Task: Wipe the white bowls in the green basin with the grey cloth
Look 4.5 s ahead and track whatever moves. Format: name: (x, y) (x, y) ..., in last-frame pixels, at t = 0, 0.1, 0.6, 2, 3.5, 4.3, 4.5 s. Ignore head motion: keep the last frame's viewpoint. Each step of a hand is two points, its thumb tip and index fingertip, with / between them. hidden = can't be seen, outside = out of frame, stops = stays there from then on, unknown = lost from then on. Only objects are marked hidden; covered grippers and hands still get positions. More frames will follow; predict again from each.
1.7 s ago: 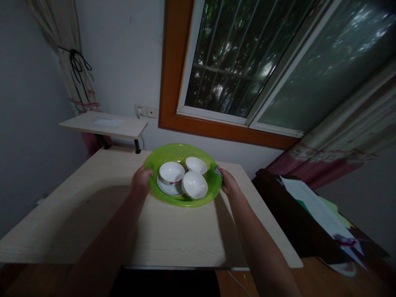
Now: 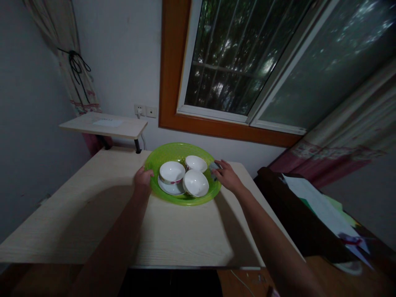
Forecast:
grey cloth: (214, 169) (214, 179) (213, 175) (212, 179) (214, 179) (215, 178) (213, 183)
right hand: (211, 172)/(211, 173) (213, 178)/(212, 180) (210, 174)/(211, 176) (211, 180)/(212, 185) (216, 183)/(210, 180) (219, 181)/(211, 179) (216, 188)/(209, 183)

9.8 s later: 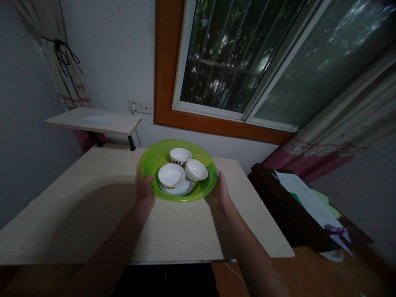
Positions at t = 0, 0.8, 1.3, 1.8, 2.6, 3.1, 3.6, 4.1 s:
grey cloth: (215, 174) (214, 175) (213, 175) (213, 176) (214, 176) (215, 177) (215, 177) (222, 181)
left hand: (155, 177)/(151, 168) (153, 168)/(151, 161) (156, 179)/(149, 171) (152, 170)/(152, 161) (151, 163)/(147, 152) (156, 181)/(141, 169) (152, 169)/(151, 159) unknown
right hand: (218, 170)/(205, 167) (217, 171)/(206, 168) (218, 172)/(206, 168) (219, 172)/(206, 168) (218, 172)/(206, 168) (221, 172)/(205, 168) (222, 173)/(204, 169) (229, 177)/(211, 172)

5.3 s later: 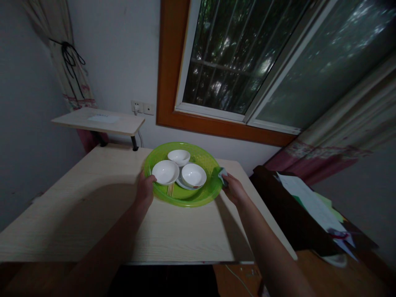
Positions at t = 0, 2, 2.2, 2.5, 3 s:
grey cloth: (221, 175) (214, 171) (225, 177) (230, 176) (221, 172)
right hand: (220, 174)/(217, 171) (211, 176)/(211, 175) (226, 174)/(223, 173) (235, 172)/(231, 171) (224, 168)/(209, 166)

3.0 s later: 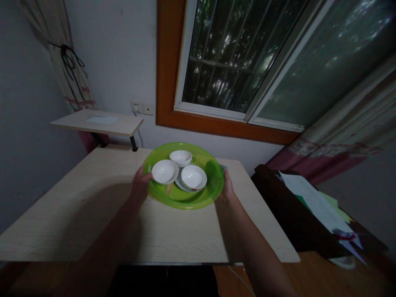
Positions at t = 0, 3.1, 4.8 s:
left hand: (154, 175)/(155, 166) (156, 169)/(154, 164) (161, 180)/(156, 170)
right hand: (223, 168)/(209, 166) (228, 176)/(212, 171) (221, 174)/(209, 170)

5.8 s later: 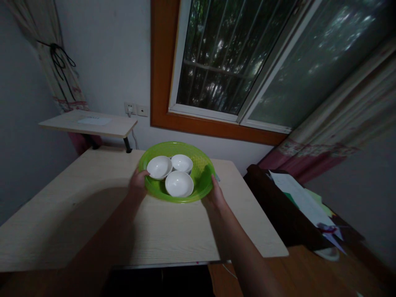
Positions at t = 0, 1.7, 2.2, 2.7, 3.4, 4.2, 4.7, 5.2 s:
left hand: (151, 172)/(149, 165) (158, 182)/(156, 167) (145, 169)/(149, 162) stops
right hand: (210, 174)/(202, 171) (205, 178)/(202, 172) (205, 176)/(202, 173) (208, 168)/(203, 164) (217, 171)/(207, 168) (217, 169)/(204, 166) (219, 179)/(210, 175) (218, 173)/(205, 168)

